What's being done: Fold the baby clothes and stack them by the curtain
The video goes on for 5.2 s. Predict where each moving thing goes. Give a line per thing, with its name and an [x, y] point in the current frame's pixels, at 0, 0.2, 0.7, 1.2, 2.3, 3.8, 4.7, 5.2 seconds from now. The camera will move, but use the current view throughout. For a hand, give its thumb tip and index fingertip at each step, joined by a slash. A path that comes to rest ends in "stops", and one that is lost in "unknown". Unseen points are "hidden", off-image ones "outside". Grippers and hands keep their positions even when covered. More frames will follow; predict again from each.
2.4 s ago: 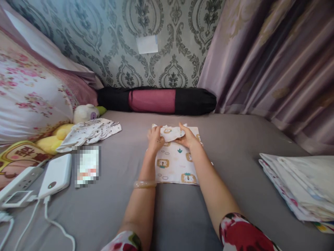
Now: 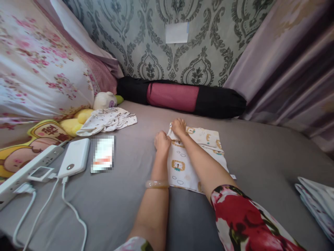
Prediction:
left hand: [166, 137]/[167, 136] [166, 137]/[167, 134] [164, 134]/[165, 134] [167, 132]/[169, 128] [180, 139]/[182, 134] [162, 136]/[161, 135] [166, 140]/[165, 139] [162, 139]/[163, 135]
right hand: [173, 122]/[173, 123] [174, 123]/[173, 123] [166, 130]/[168, 125] [171, 128]/[171, 122] [189, 133]/[190, 127] [222, 150]/[221, 150] [218, 150]/[219, 148] [224, 150]/[220, 144]

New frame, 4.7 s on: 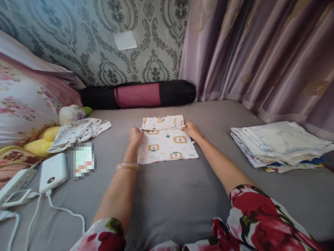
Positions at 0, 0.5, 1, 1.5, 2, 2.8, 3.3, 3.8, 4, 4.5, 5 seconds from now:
white lion-print baby garment: [165, 138] [165, 138] [165, 139] [165, 139] [165, 139] [164, 140] [164, 138] [165, 139] [164, 135] [164, 129] [165, 126]
left hand: [141, 133]/[141, 132] [139, 133]/[139, 130] [160, 124]/[158, 119] [157, 126]/[155, 121] [152, 129]/[151, 123] [165, 162]/[164, 160] [163, 156]/[162, 157] [139, 157]/[144, 154] [138, 147]/[140, 147] [140, 130]/[141, 134] [141, 123]/[143, 123]
right hand: [183, 128]/[185, 126] [187, 126]/[184, 123] [163, 124]/[163, 119] [168, 124]/[168, 119] [176, 126]/[176, 120] [172, 161]/[169, 158] [178, 156]/[173, 154] [195, 148]/[186, 149] [193, 142]/[187, 142] [188, 127]/[188, 130] [186, 119]/[186, 120]

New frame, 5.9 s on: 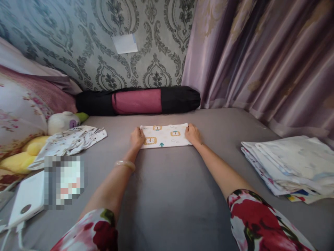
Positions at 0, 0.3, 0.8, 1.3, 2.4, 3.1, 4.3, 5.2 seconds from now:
left hand: [141, 130]/[141, 130] [143, 130]/[141, 127] [162, 135]/[162, 129] [161, 134]/[161, 129] [160, 133]/[157, 128] [156, 133]/[152, 128] [149, 131]/[145, 128] [152, 132]/[149, 129]
right hand: [187, 128]/[187, 127] [187, 127]/[187, 126] [164, 135]/[162, 128] [163, 135]/[162, 129] [166, 134]/[165, 128] [168, 132]/[169, 126] [178, 128]/[182, 125] [170, 130]/[172, 125]

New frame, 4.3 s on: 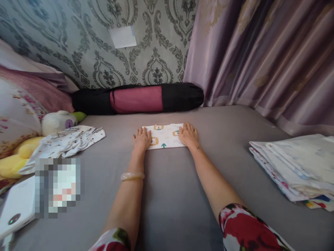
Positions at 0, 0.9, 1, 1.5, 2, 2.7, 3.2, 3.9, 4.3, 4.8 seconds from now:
left hand: [149, 131]/[145, 128] [153, 132]/[150, 128] [153, 132]/[151, 129] [143, 129]/[144, 127] [136, 132]/[138, 129] [133, 132]/[135, 130] [132, 131]/[135, 130] [158, 132]/[159, 127] [154, 131]/[152, 127] [147, 128]/[150, 128]
right hand: [181, 127]/[184, 124] [172, 130]/[174, 124] [171, 130]/[174, 124] [159, 134]/[161, 127] [155, 134]/[157, 127] [144, 135]/[147, 128] [139, 137]/[140, 130] [161, 134]/[163, 127] [174, 128]/[176, 123] [183, 126]/[181, 124]

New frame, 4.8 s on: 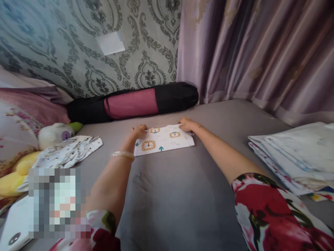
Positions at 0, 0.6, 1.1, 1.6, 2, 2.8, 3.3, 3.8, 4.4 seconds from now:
white lion-print baby garment: [164, 139] [163, 135] [175, 163] [176, 181] stops
left hand: [144, 132]/[147, 131] [137, 127]/[137, 124] [136, 165]/[143, 160] [141, 206]/[154, 194] [164, 174]/[164, 169] [171, 172]/[165, 160] [157, 170]/[150, 161] [158, 170]/[153, 160] [168, 174]/[165, 162]
right hand: [180, 126]/[178, 125] [189, 119]/[186, 117] [213, 155]/[204, 150] [226, 193]/[212, 190] [185, 171]/[178, 163] [182, 170]/[180, 157] [195, 164]/[196, 152] [192, 165]/[192, 152] [187, 168]/[185, 154]

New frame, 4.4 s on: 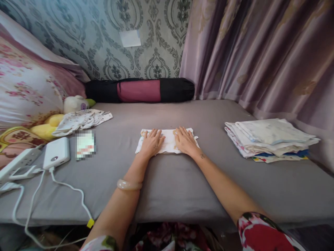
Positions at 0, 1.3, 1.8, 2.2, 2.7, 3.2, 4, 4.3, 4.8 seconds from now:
left hand: [163, 138]/[161, 132] [160, 139]/[161, 134] [136, 132]/[137, 128] [129, 133]/[131, 130] [129, 134]/[130, 130] [134, 134]/[135, 129] [145, 135]/[149, 130] [151, 137]/[153, 132] [158, 138]/[159, 135]
right hand: [177, 136]/[177, 129] [163, 139]/[164, 132] [154, 138]/[156, 131] [150, 137]/[153, 131] [142, 139]/[144, 132] [143, 136]/[145, 130] [155, 137]/[158, 131] [156, 137]/[157, 131] [165, 137]/[166, 131]

